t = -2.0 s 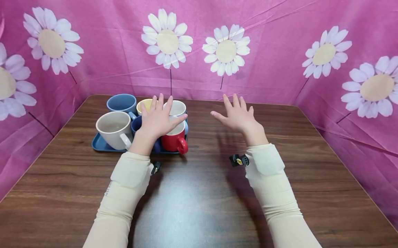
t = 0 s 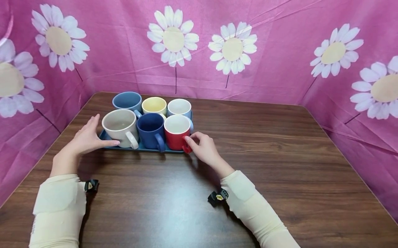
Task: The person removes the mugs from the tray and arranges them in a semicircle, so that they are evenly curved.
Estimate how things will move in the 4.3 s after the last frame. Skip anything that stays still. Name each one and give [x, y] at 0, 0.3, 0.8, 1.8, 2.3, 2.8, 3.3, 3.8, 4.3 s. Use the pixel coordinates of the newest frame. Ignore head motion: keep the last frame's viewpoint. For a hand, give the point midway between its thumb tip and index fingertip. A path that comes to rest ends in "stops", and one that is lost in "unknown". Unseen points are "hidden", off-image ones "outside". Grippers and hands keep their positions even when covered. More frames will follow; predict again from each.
red mug: [178, 132] [178, 132] [178, 133] [178, 133] [177, 133] [181, 131] [202, 140] [235, 135] [256, 119]
left hand: [108, 127] [109, 130] [113, 134] [111, 136] unknown
right hand: [190, 140] [187, 141] [186, 141] [184, 141] [185, 141] [190, 142] [215, 152] [249, 147] [267, 126]

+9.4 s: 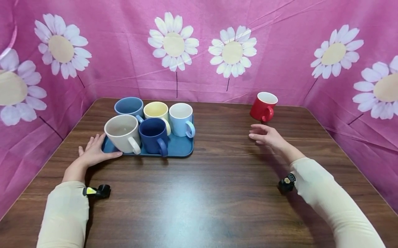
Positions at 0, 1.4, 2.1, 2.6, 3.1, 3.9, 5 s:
dark navy blue mug: [153, 136] [153, 136] [153, 136] [153, 136] [153, 136] [154, 136] [202, 143]
right hand: [256, 131] [202, 136] [177, 141] [165, 145] [158, 143] [162, 146] [216, 157]

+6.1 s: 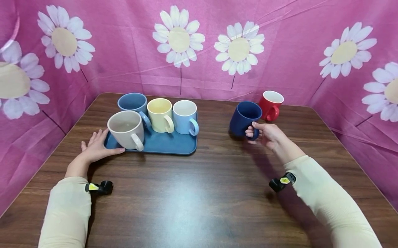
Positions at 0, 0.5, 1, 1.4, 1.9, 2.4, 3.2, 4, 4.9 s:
dark navy blue mug: [245, 119] [248, 110] [250, 107] stops
right hand: [256, 125] [256, 114] [256, 110] [257, 108] [257, 108] [258, 108] [258, 108] [262, 111] [243, 121]

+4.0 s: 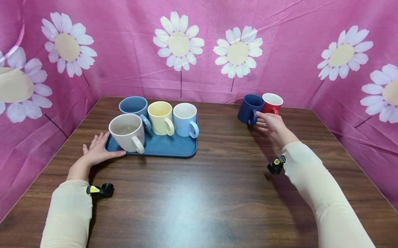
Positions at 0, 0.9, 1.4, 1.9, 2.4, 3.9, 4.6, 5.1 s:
light blue mug with white interior: [185, 120] [185, 120] [185, 120] [185, 120] [185, 119] [197, 117] [226, 121] [235, 117]
right hand: [262, 112] [242, 122] [221, 126] [203, 128] [194, 126] [209, 124] [239, 128] [247, 123]

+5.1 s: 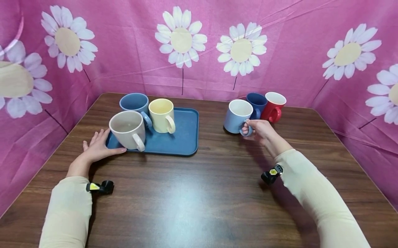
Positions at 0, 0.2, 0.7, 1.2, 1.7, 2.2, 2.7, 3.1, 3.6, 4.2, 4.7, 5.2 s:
right hand: [250, 123] [251, 120] [250, 119] [249, 119] [250, 119] [258, 122] [257, 130] [245, 137] [218, 141] [176, 142] [153, 143] [137, 139]

